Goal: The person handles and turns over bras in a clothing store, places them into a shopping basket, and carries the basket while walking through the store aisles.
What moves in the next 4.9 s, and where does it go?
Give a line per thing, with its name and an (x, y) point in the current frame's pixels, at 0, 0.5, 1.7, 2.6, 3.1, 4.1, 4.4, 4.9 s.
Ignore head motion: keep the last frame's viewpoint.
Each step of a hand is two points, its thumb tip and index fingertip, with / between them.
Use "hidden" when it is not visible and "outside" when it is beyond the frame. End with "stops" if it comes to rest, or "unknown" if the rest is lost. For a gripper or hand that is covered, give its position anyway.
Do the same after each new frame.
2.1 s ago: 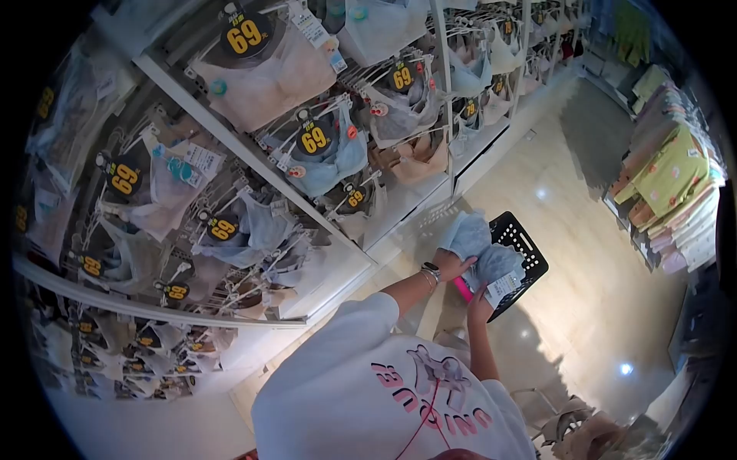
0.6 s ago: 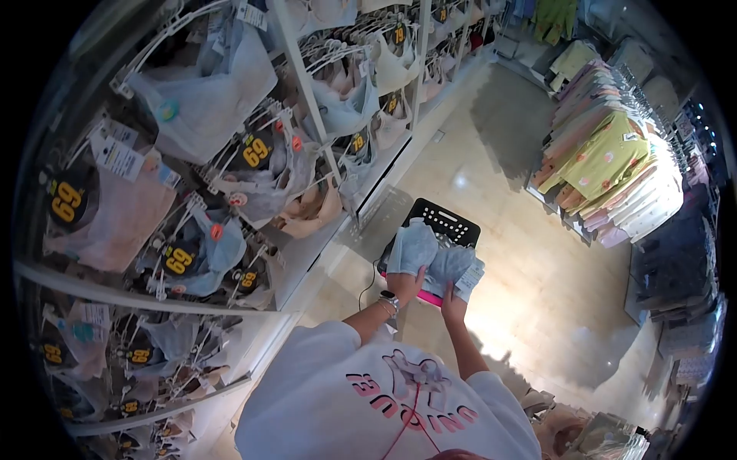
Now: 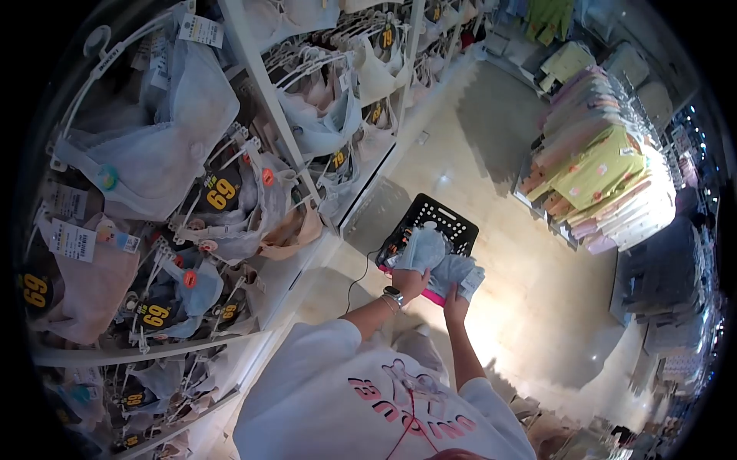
light blue bra with price tag: (439, 262) (452, 242) (494, 180) (509, 147) (521, 128) (526, 104) (528, 98) (527, 86)
black shopping basket with pink handle: (431, 244) (466, 227) (513, 175) (507, 137) (521, 123) (534, 105) (534, 98) (530, 84)
left hand: (430, 268)/(421, 269) (443, 242)/(431, 243) (485, 175)/(473, 177) (504, 147)/(494, 152) (519, 127)/(513, 119) (523, 103)/(517, 98) (525, 97)/(519, 92) (525, 82)/(519, 79)
right hand: (453, 284)/(457, 283) (466, 255)/(460, 272) (504, 188)/(499, 201) (521, 159)/(520, 166) (528, 147)/(533, 148) (533, 117)/(534, 118) (534, 112)/(537, 113) (533, 99)/(536, 103)

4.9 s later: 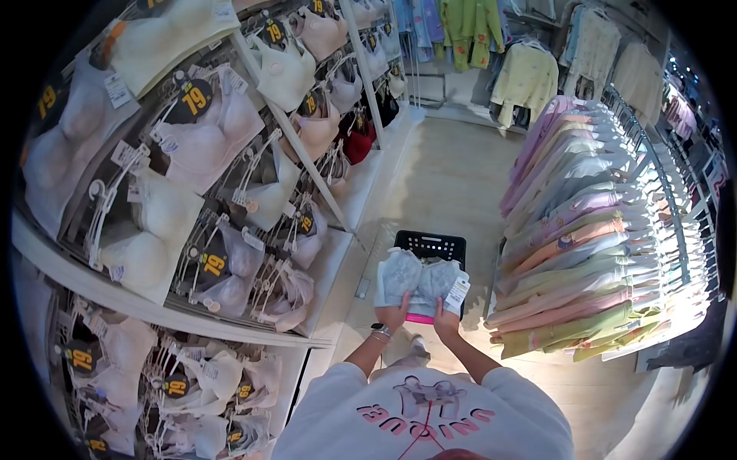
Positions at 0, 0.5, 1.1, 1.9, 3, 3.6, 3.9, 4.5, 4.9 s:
light blue bra with price tag: (421, 279) (428, 245) (437, 207) (449, 180) (463, 136) (465, 122) (464, 114) (465, 105) (468, 95)
black shopping basket with pink handle: (428, 269) (426, 235) (450, 201) (468, 172) (470, 129) (462, 115) (462, 107) (472, 99) (476, 91)
left hand: (407, 292)/(400, 282) (414, 253)/(406, 247) (422, 210)/(417, 212) (438, 183)/(425, 194) (452, 137)/(446, 136) (455, 122)/(451, 121) (456, 115)/(453, 114) (458, 106)/(455, 109) (463, 95)/(457, 93)
right hand: (438, 300)/(452, 290) (443, 265)/(455, 259) (451, 223)/(459, 220) (460, 188)/(464, 189) (477, 144)/(481, 145) (479, 129)/(483, 134) (478, 120)/(481, 125) (477, 109)/(480, 116) (479, 98)/(480, 104)

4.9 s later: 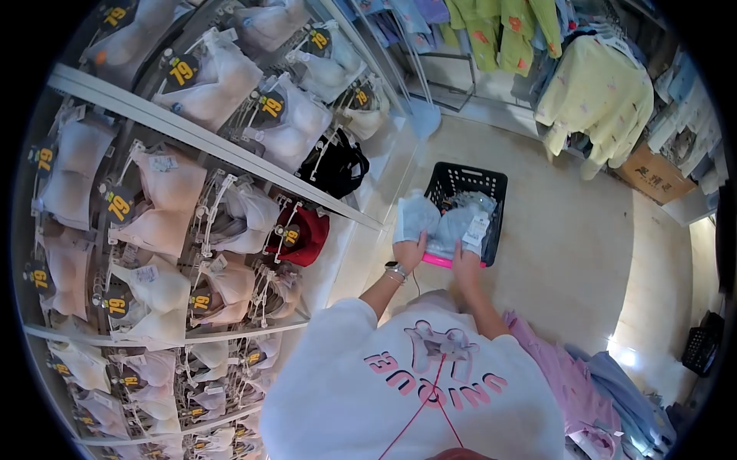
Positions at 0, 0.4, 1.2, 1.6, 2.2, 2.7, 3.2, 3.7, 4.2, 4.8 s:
light blue bra with price tag: (441, 224) (446, 202) (450, 196) (454, 182) (466, 170) (486, 176) (508, 174) (514, 172) (502, 164) (453, 186)
black shopping basket with pink handle: (462, 210) (465, 189) (436, 168) (438, 157) (443, 151) (451, 177) (478, 207) (480, 202) (467, 193) (437, 208)
left hand: (426, 232)/(418, 219) (430, 213)/(423, 200) (440, 213)/(436, 218) (449, 205)/(446, 208) (465, 191)/(464, 196) (489, 191)/(488, 194) (517, 187)/(516, 190) (528, 170)/(529, 175) (515, 165)/(520, 171) (463, 182)/(474, 186)
right hand: (457, 241)/(462, 243) (464, 224)/(475, 215) (469, 196)/(475, 210) (469, 182)/(478, 194) (479, 165)/(489, 172) (487, 168)/(498, 168) (513, 157)/(520, 156) (519, 154)/(522, 149) (496, 147)/(501, 142) (443, 167)/(447, 160)

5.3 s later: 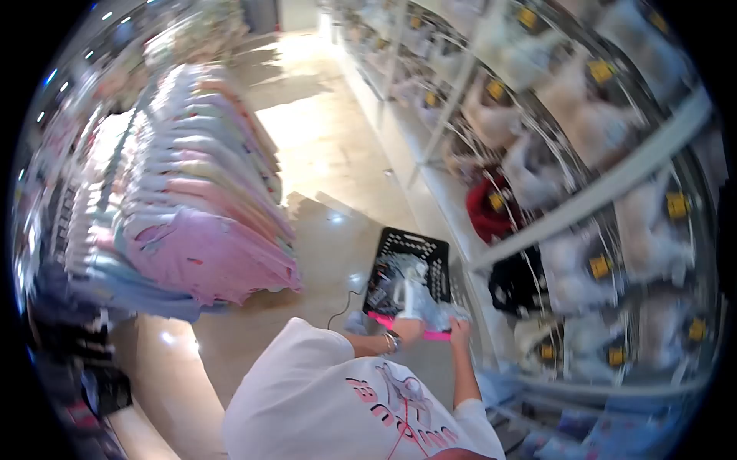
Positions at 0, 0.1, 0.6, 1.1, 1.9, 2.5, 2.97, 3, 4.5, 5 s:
light blue bra with price tag: (430, 309) (432, 302) (436, 272) (436, 233) (417, 173) (395, 142) (384, 125) (383, 124) (352, 75) (340, 69)
black shopping basket with pink handle: (409, 277) (406, 269) (401, 238) (410, 208) (408, 161) (381, 131) (369, 114) (369, 113) (343, 71) (330, 65)
left hand: (424, 322)/(417, 325) (427, 316)/(421, 319) (433, 288)/(427, 293) (437, 242)/(431, 248) (421, 176)/(416, 188) (400, 142)/(396, 154) (388, 122)/(384, 134) (387, 120)/(383, 132) (355, 72)/(353, 80) (342, 64)/(339, 72)
right hand: (451, 317)/(453, 325) (452, 310)/(455, 320) (455, 279)/(462, 289) (454, 238)/(462, 249) (433, 173)/(438, 181) (414, 143)/(421, 151) (403, 126)/(411, 133) (402, 125)/(410, 132) (366, 75)/(371, 80) (355, 71)/(360, 75)

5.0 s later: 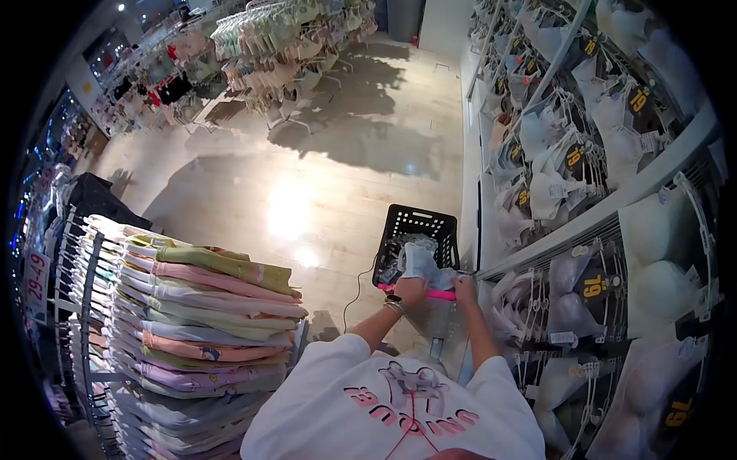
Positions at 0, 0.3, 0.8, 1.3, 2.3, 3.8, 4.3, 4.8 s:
light blue bra with price tag: (428, 269) (429, 253) (439, 210) (443, 172) (433, 106) (438, 64) (434, 52) (432, 43)
black shopping basket with pink handle: (417, 247) (420, 234) (430, 199) (431, 166) (418, 114) (433, 71) (429, 58) (428, 49)
left hand: (430, 280)/(418, 288) (431, 261)/(419, 271) (441, 216)/(432, 224) (441, 180)/(433, 190) (425, 117)/(419, 110) (434, 65)/(429, 65) (431, 54)/(427, 52) (429, 44)/(425, 43)
right hand: (451, 277)/(456, 286) (450, 263)/(456, 273) (459, 219)/(464, 228) (461, 175)/(463, 185) (446, 113)/(450, 111) (448, 69)/(449, 75) (443, 57)/(445, 61) (441, 45)/(443, 50)

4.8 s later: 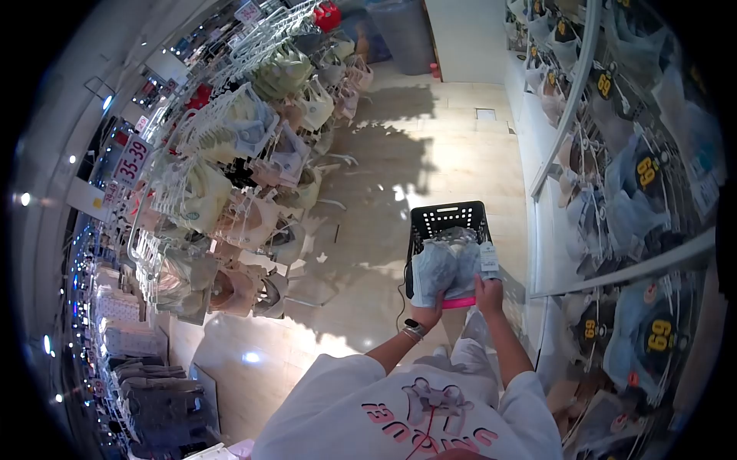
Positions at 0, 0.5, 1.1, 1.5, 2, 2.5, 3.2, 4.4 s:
light blue bra with price tag: (451, 270) (450, 209) (431, 163) (421, 130) (407, 108) (400, 122) (384, 71) (400, 62)
black shopping basket with pink handle: (449, 248) (446, 198) (423, 167) (406, 142) stops
left hand: (442, 293)/(434, 279) (443, 225)/(434, 219) (427, 180)/(419, 171) (410, 158)/(401, 146) (388, 143)/(384, 133) (388, 142)/(394, 152) (353, 87)/(365, 81) (356, 81)/(368, 77)
right hand: (476, 275)/(480, 282) (469, 212)/(475, 222) (454, 166)/(457, 172) (448, 134)/(449, 129) (431, 105)/(436, 94) (433, 114)/(431, 112) (421, 65)/(414, 65) (425, 64)/(429, 56)

